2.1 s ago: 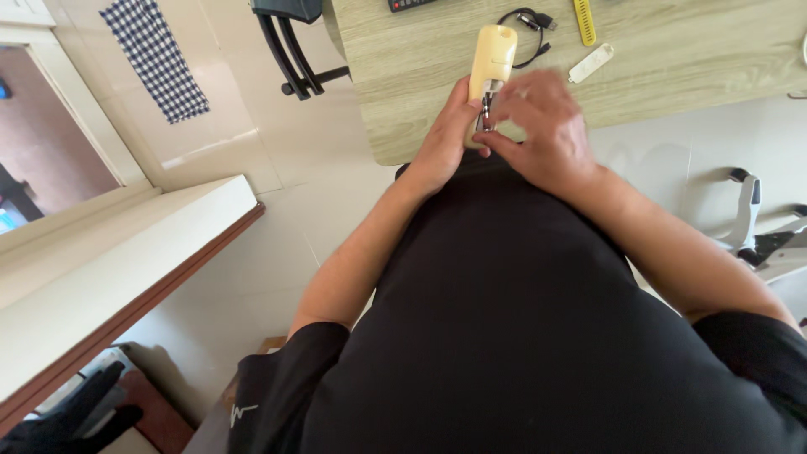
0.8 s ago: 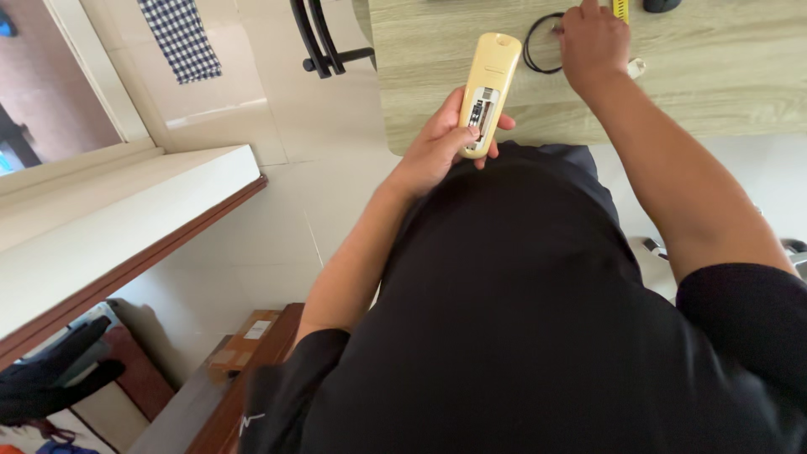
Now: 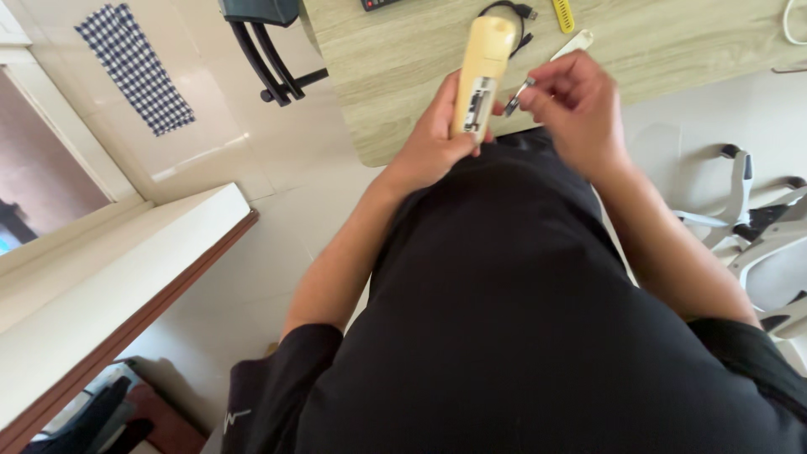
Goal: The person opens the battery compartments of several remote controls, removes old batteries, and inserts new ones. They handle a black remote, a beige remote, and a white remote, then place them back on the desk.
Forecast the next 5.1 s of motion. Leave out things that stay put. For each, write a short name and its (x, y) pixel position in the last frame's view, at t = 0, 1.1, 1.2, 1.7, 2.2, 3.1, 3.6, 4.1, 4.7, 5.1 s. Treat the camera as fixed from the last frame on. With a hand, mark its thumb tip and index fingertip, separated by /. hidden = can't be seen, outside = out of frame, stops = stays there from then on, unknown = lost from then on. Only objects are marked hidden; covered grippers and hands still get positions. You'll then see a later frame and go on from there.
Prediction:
beige remote control: (482, 79) (590, 62) (583, 68) (580, 100) (642, 60) (508, 86) (404, 57) (397, 68) (408, 73) (411, 69)
beige battery cover: (574, 45) (574, 45) (574, 45) (573, 44) (735, 54) (509, 125) (454, 66) (444, 80) (432, 84) (432, 83)
black and silver battery: (473, 108) (582, 83) (578, 92) (582, 121) (636, 93) (496, 108) hidden hidden hidden hidden
black and silver battery: (517, 97) (593, 79) (588, 87) (592, 118) (648, 90) hidden hidden hidden hidden hidden
left hand: (475, 137)/(481, 69) (601, 84)/(590, 58) (603, 92)/(584, 65) (593, 129)/(572, 92) (625, 83)/(632, 53) (478, 97)/(505, 79) (422, 83)/(400, 23) (413, 92)/(400, 30) (420, 97)/(415, 37) (418, 96)/(421, 39)
right hand: (524, 91)/(535, 76) (645, 38)/(639, 24) (607, 62)/(600, 31) (587, 44)/(588, 40) (762, 29)/(772, 19) (523, 105)/(516, 92) (491, 72)/(492, 70) (476, 84)/(477, 86) (459, 87)/(465, 84) (455, 86)/(474, 66)

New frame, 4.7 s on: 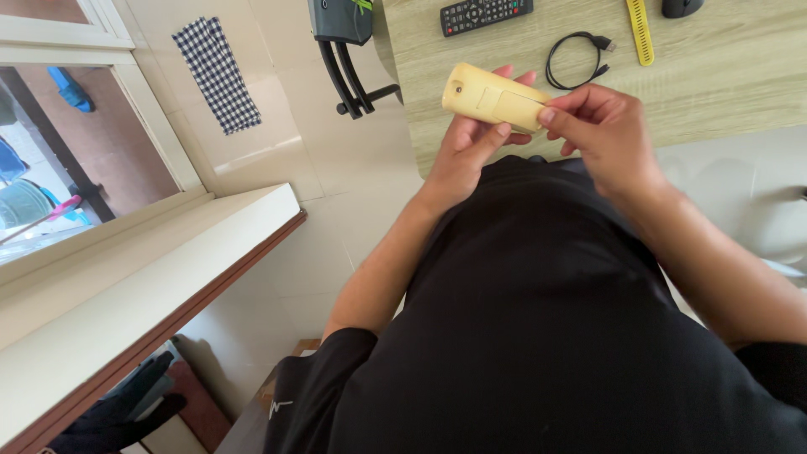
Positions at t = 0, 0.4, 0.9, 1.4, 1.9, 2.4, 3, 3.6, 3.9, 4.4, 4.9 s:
beige remote control: (497, 98) (500, 95) (512, 53) outside outside outside outside hidden hidden hidden hidden
white remote control: hidden hidden hidden outside outside outside outside (551, 146) (602, 135) (667, 104) (705, 119)
white battery cover: hidden hidden hidden hidden hidden hidden hidden hidden (611, 129) (692, 98) (772, 44)
black and silver battery: hidden hidden hidden hidden hidden hidden hidden hidden hidden (678, 90) (721, 99)
left hand: (507, 122)/(508, 66) (506, 120)/(513, 68) (530, 97)/(503, 58) outside outside outside outside (542, 167)/(545, 152) (601, 149)/(591, 154) (691, 123)/(673, 99) (705, 140)/(704, 105)
right hand: (545, 113)/(550, 111) (541, 113)/(561, 94) (522, 106)/(527, 59) (593, 79)/(597, 46) (618, 62)/(620, 40) (618, 78)/(621, 54) (620, 57)/(622, 45) (573, 147)/(567, 135) (618, 135)/(629, 122) (711, 106)/(729, 89) (762, 49)/(804, 8)

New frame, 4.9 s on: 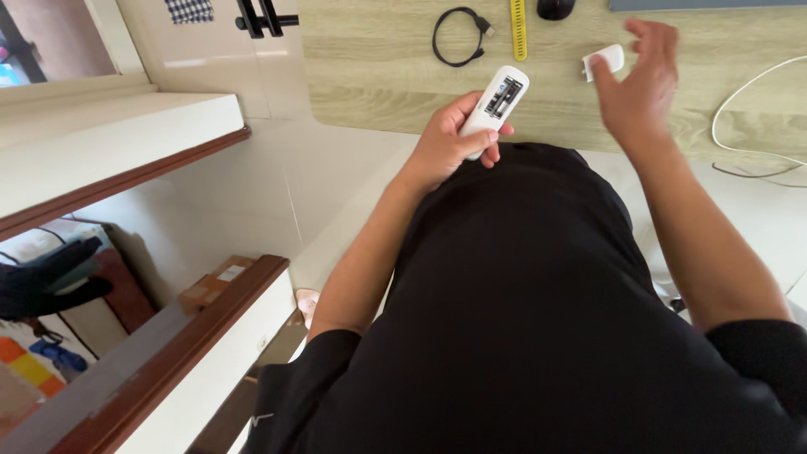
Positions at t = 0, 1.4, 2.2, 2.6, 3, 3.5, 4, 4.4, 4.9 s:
white remote control: (493, 111) (528, 73) (522, 72) (433, 98) (406, 94) (442, 109) (472, 116) (475, 118) (465, 109)
black and silver battery: (501, 95) (530, 76) (534, 85) (498, 52) (472, 28) (458, 39) stops
left hand: (492, 132)/(505, 100) (529, 100)/(522, 46) (497, 96)/(510, 59) (445, 112)/(445, 98) (418, 108)/(422, 89) (446, 124)/(455, 111) (465, 132)/(464, 127) (469, 133)/(472, 126) (472, 105)/(483, 106)
right hand: (596, 64)/(625, 31) (542, 57)/(529, 59) (554, 61)/(532, 51) (469, 54)/(479, 44) (465, 29)/(466, 9) (447, 109)/(439, 79) (475, 125)/(479, 105) (479, 118)/(480, 104) (485, 97)/(492, 72)

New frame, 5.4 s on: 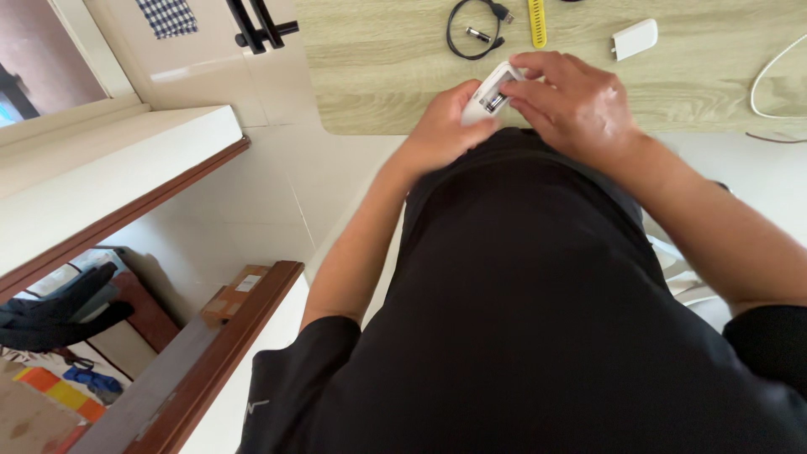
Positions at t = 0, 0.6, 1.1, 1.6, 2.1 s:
white remote control: (488, 97) (487, 116) (486, 113) (477, 99) (473, 63)
left hand: (495, 120)/(497, 108) (476, 139)/(490, 118) (476, 134)/(489, 117) (474, 129)/(481, 103) (448, 67)/(472, 70)
right hand: (514, 102)/(509, 87) (496, 124)/(497, 96) (485, 118)/(500, 93) (496, 112)/(498, 97) (478, 112)/(482, 93)

